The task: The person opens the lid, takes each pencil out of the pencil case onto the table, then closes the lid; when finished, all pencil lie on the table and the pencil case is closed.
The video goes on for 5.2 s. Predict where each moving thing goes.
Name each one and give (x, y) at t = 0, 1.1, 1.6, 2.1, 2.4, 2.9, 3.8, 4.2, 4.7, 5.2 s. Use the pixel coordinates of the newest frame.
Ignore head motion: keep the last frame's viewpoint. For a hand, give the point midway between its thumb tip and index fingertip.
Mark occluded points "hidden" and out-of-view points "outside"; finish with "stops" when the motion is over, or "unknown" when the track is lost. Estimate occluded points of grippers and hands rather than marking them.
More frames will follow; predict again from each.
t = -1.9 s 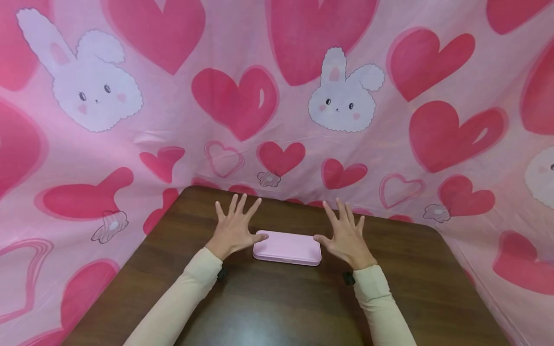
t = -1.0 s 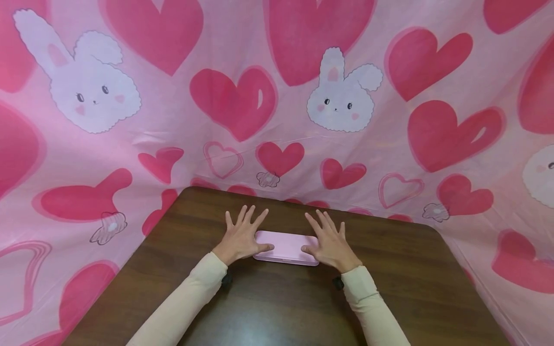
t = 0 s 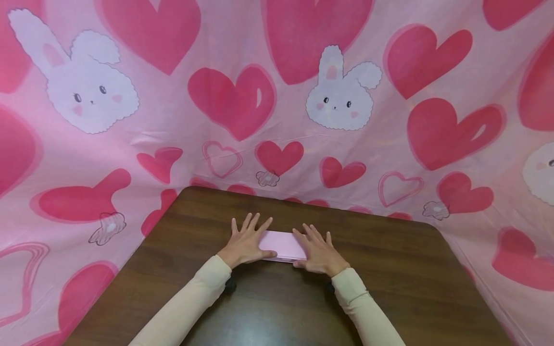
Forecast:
pink pencil case with hinged lid: (284, 246) (284, 246) (285, 247) (285, 246) (284, 246) (285, 244) (288, 238) (288, 232) stops
right hand: (293, 249) (294, 251) (293, 252) (295, 252) (295, 253) (304, 253) (310, 224) (307, 215) (304, 226) (300, 229)

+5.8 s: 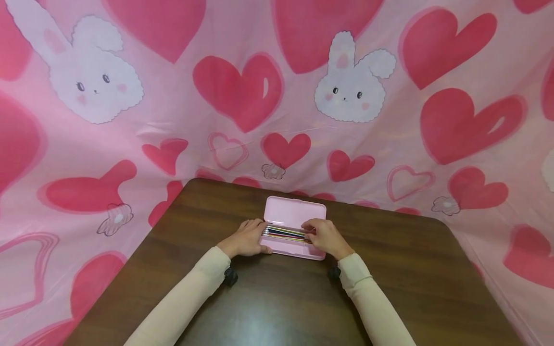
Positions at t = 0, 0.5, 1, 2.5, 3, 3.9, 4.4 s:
yellow pencil: hidden hidden hidden (338, 206) (340, 231) (339, 239) (338, 234)
right hand: (304, 233) (304, 238) (304, 239) (340, 209) (341, 232) (340, 237) (337, 212)

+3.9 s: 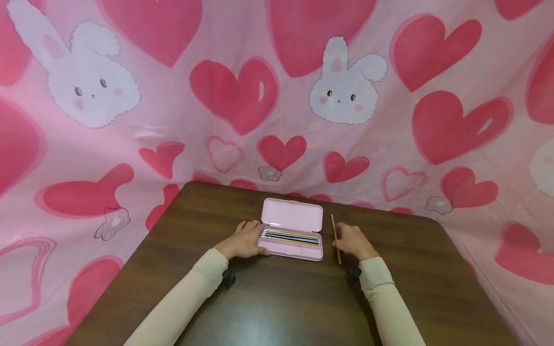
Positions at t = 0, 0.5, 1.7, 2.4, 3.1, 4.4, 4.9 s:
dark purple pencil: hidden hidden hidden hidden hidden (284, 228) (305, 203)
right hand: (336, 237) (333, 212) (294, 230) (293, 236) (293, 238) (297, 232) (312, 209)

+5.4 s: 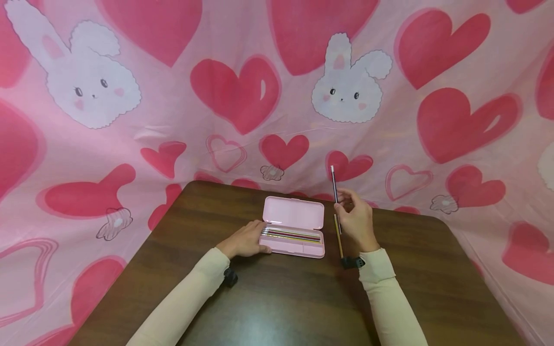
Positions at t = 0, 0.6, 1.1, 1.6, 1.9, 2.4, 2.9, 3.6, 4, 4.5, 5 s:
dark purple pencil: (336, 198) (355, 207) (352, 231) (348, 241) (346, 241) (344, 240) stops
right hand: (338, 198) (356, 204) (356, 224) (352, 235) (350, 236) (348, 235) (351, 220) (334, 196) (308, 206) (293, 223) (291, 234)

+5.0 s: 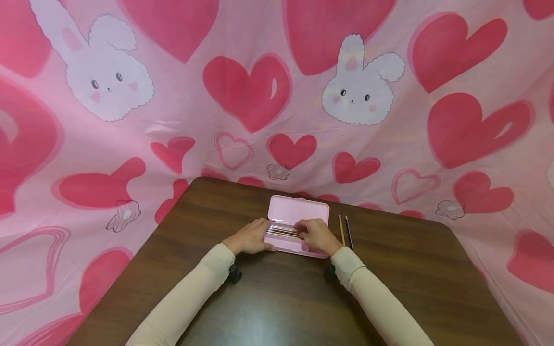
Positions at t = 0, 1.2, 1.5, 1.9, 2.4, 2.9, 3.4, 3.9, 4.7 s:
yellow pencil: hidden (290, 230) (298, 228) (315, 215) (340, 202) (361, 203) (365, 220) (362, 238) (358, 241)
right hand: (296, 234) (296, 236) (300, 231) (312, 209) (339, 195) (361, 196) (367, 213) (362, 232) (358, 239)

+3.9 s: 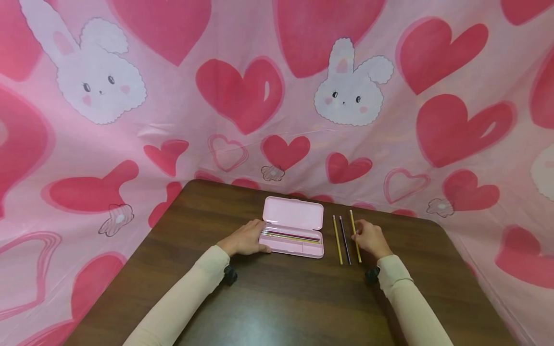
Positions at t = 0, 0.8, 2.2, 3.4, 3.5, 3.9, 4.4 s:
right hand: (356, 231) (352, 238) (327, 191) (287, 233) (288, 235) stops

